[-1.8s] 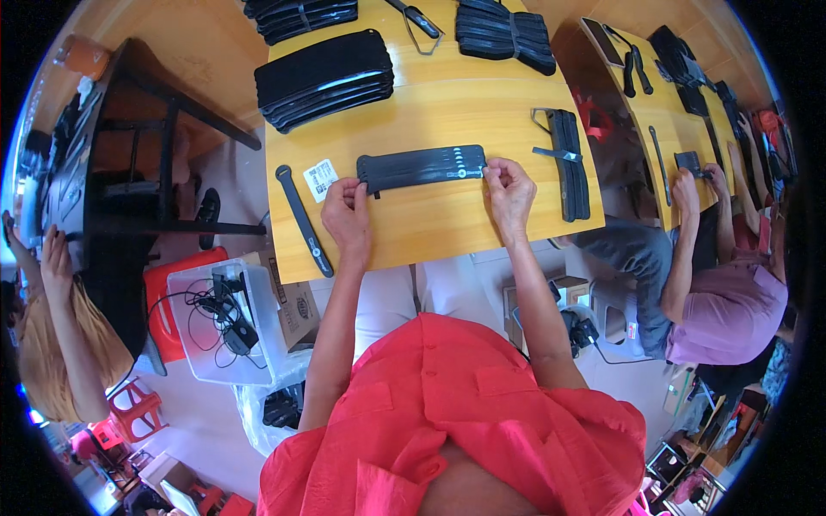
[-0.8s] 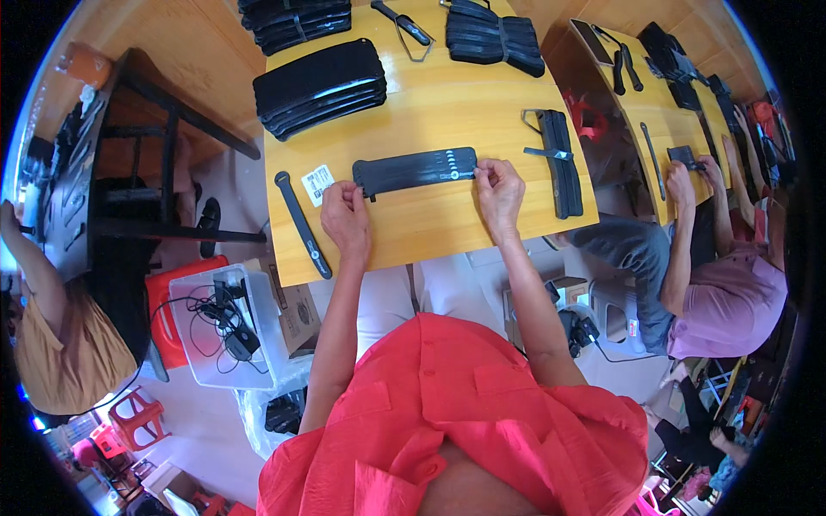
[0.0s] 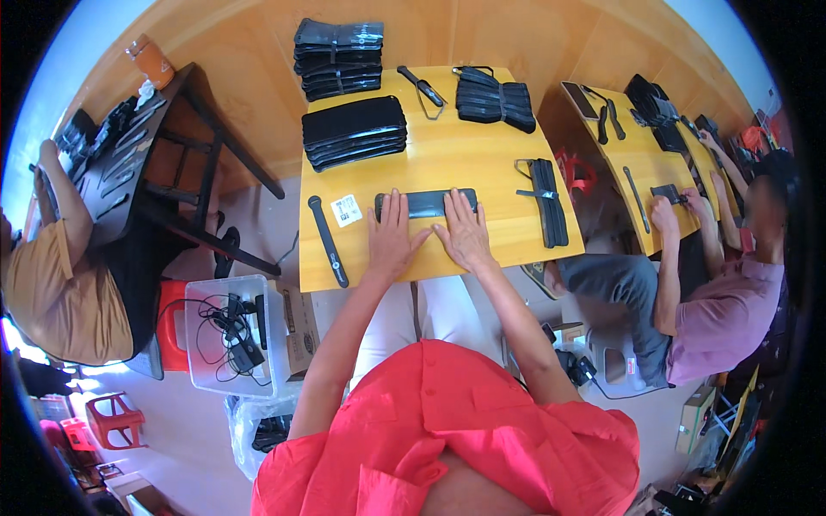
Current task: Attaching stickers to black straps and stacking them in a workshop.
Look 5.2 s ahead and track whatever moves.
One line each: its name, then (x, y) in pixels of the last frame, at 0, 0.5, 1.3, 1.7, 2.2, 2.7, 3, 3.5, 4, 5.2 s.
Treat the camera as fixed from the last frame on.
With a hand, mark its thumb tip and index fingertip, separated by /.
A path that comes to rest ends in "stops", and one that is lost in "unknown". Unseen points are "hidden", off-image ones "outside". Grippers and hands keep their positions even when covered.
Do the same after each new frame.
thin stack of black straps: (327, 241) (327, 241) (325, 243) (337, 245) (376, 213) (378, 212) (377, 211) (389, 203) (406, 249) (318, 280)
left hand: (425, 231)/(400, 198) (359, 221)/(347, 208) (319, 297)/(322, 295) (360, 277)/(365, 269) (417, 251)/(418, 245) (426, 248)/(423, 246) (430, 247)/(423, 245) (433, 257)/(424, 259) (423, 297)/(426, 312) (281, 310)/(272, 334)
right hand: (439, 224)/(451, 195) (421, 238)/(433, 204) (341, 281)/(343, 264) (384, 279)/(383, 268) (440, 274)/(436, 258) (448, 271)/(446, 260) (454, 264)/(449, 258) (447, 265)/(445, 263) (435, 291)/(437, 295) (581, 189)/(579, 210)

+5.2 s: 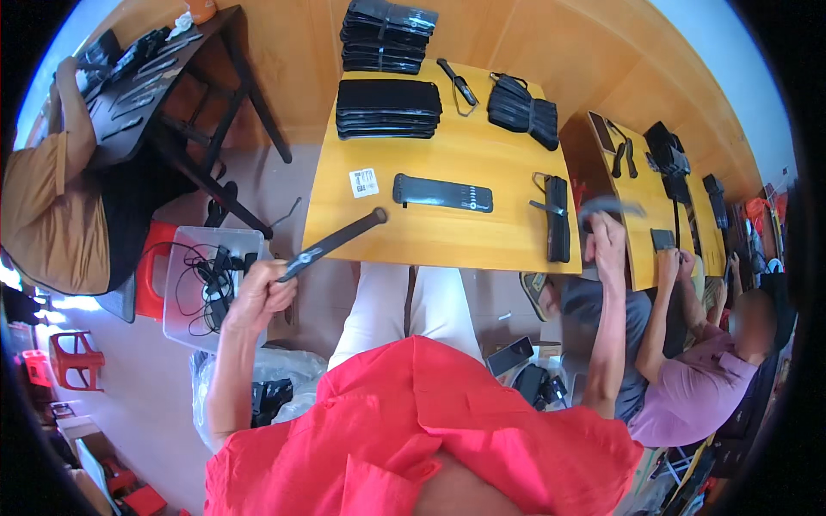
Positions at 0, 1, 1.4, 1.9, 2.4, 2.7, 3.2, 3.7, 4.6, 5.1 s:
thin stack of black straps: (332, 241) (358, 249) (414, 231) (396, 248) (417, 246) (421, 244) (415, 253) (399, 256) (362, 244) (368, 241)
black strap with white logo: (607, 205) (509, 201) stops
left hand: (285, 265)/(269, 290) (317, 287)/(311, 312) (389, 267)/(385, 299) (395, 256)/(396, 282) (412, 251)/(414, 276) (417, 250)/(417, 273) (412, 256)/(416, 277) (418, 264)/(421, 281) (421, 268)/(413, 276) (412, 255)/(413, 274)
right hand: (595, 210)/(589, 229) (519, 242)/(524, 234) (414, 276)/(409, 249) (413, 261)/(404, 238) (428, 255)/(419, 232) (431, 253)/(424, 231) (429, 260)/(419, 237) (430, 262)/(420, 242) (431, 261)/(421, 252) (421, 258)/(416, 252)

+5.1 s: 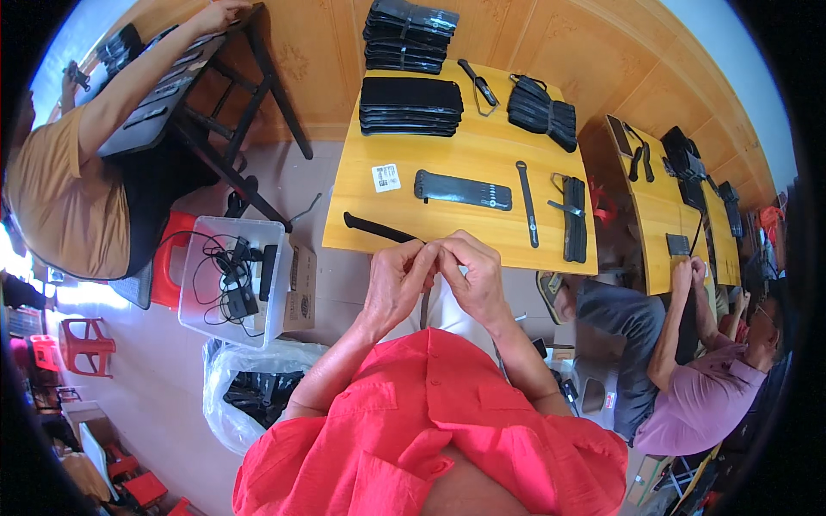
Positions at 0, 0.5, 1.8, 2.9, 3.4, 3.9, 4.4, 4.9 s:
thin stack of black straps: (390, 232) (382, 228) (410, 269) (363, 279) (282, 240) (340, 230) (361, 240) (417, 256)
black strap with white logo: hidden hidden (453, 257) (498, 265) (583, 228) (553, 164) (534, 188) (532, 188)
left hand: (433, 248)/(433, 267) (425, 254)/(422, 272) (387, 260)/(388, 298) (310, 275)/(296, 304) (225, 261)/(238, 287) (276, 256)/(303, 272) (299, 255)/(324, 272) (376, 269)/(395, 294)
right hand: (442, 251)/(437, 245) (438, 249)/(432, 250) (483, 242)/(477, 262) (542, 254)/(536, 276) (620, 218)/(611, 233) (576, 182)/(576, 176) (544, 221)/(548, 214) (444, 268)/(437, 242)

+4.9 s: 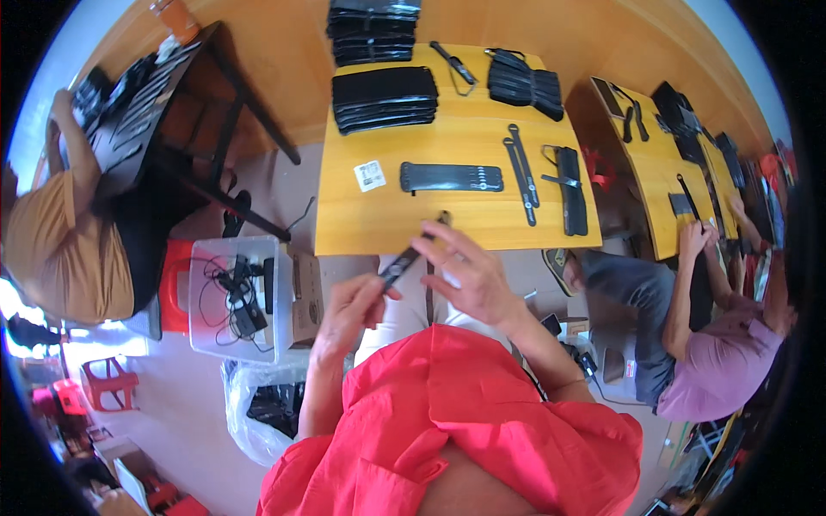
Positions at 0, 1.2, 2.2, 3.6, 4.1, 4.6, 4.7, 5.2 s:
thin stack of black straps: (410, 254) (403, 270) (404, 276) (357, 247) (359, 237) (366, 225) stops
left hand: (370, 273)/(393, 295) (390, 274)/(407, 287) (394, 283)/(407, 292) (396, 263)/(395, 263) (390, 250)/(390, 261) (386, 246)/(384, 259) stops
right hand: (439, 263)/(428, 238) (408, 272)/(394, 245) (409, 275)/(393, 252) (409, 252)/(406, 247) (404, 249)/(400, 245) stops

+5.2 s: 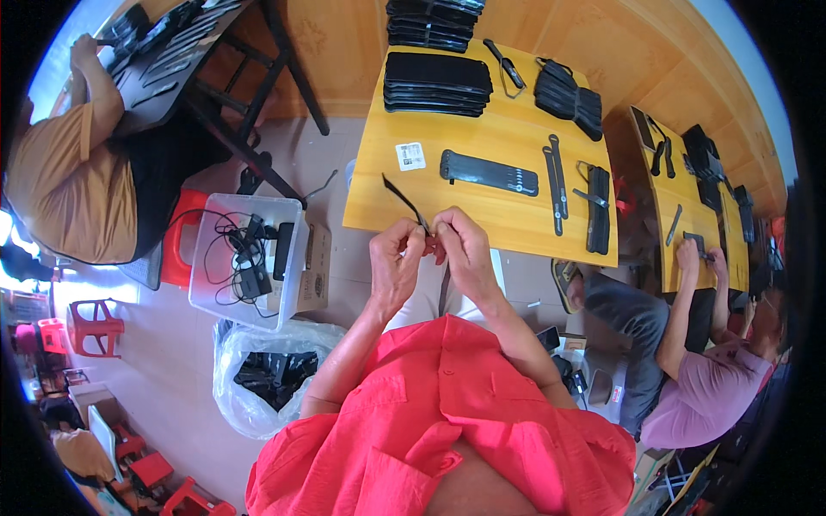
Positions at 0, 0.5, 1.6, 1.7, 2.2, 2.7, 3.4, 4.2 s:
thin stack of black straps: (409, 204) (416, 230) (428, 249) (429, 251) (227, 252) (345, 162) (372, 183) (372, 183)
black strap with white logo: hidden hidden hidden (453, 247) (536, 277) (521, 274) (510, 261) (500, 268)
left hand: (418, 227)/(418, 244) (431, 245)/(433, 260) (438, 241)/(434, 267) (406, 236)/(401, 263) (194, 245)/(199, 270) (293, 189)/(310, 193) (361, 214)/(339, 205) (471, 232)/(474, 213)
right hand: (437, 228)/(436, 230) (445, 240)/(449, 250) (447, 241)/(448, 261) (480, 229)/(478, 254) (576, 241)/(579, 269) (550, 252)/(558, 277) (536, 259)/(532, 265) (536, 271)/(529, 262)

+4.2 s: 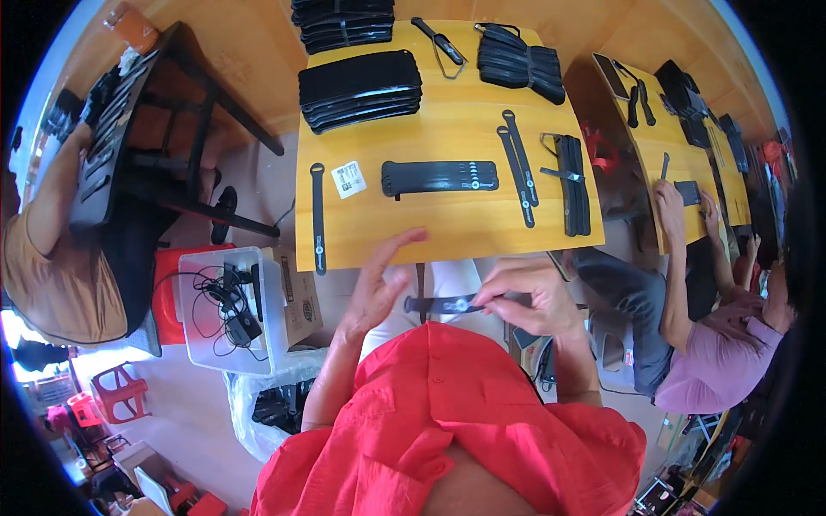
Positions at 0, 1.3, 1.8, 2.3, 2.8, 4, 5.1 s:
black strap with white logo: (452, 304) (437, 199) (440, 194) (439, 194) (440, 193) (440, 193) (440, 182)
left hand: (416, 265)/(420, 236) (380, 201)/(382, 194) (382, 198)/(380, 193) (384, 195)/(378, 192) (381, 195)/(377, 193) (382, 194)/(378, 193) (442, 217)/(426, 179)
right hand: (495, 298)/(483, 293) (498, 196)/(496, 193) (502, 191)/(505, 185) (503, 192)/(504, 185) (500, 191)/(502, 184) (499, 192)/(502, 185) (450, 213)/(461, 185)

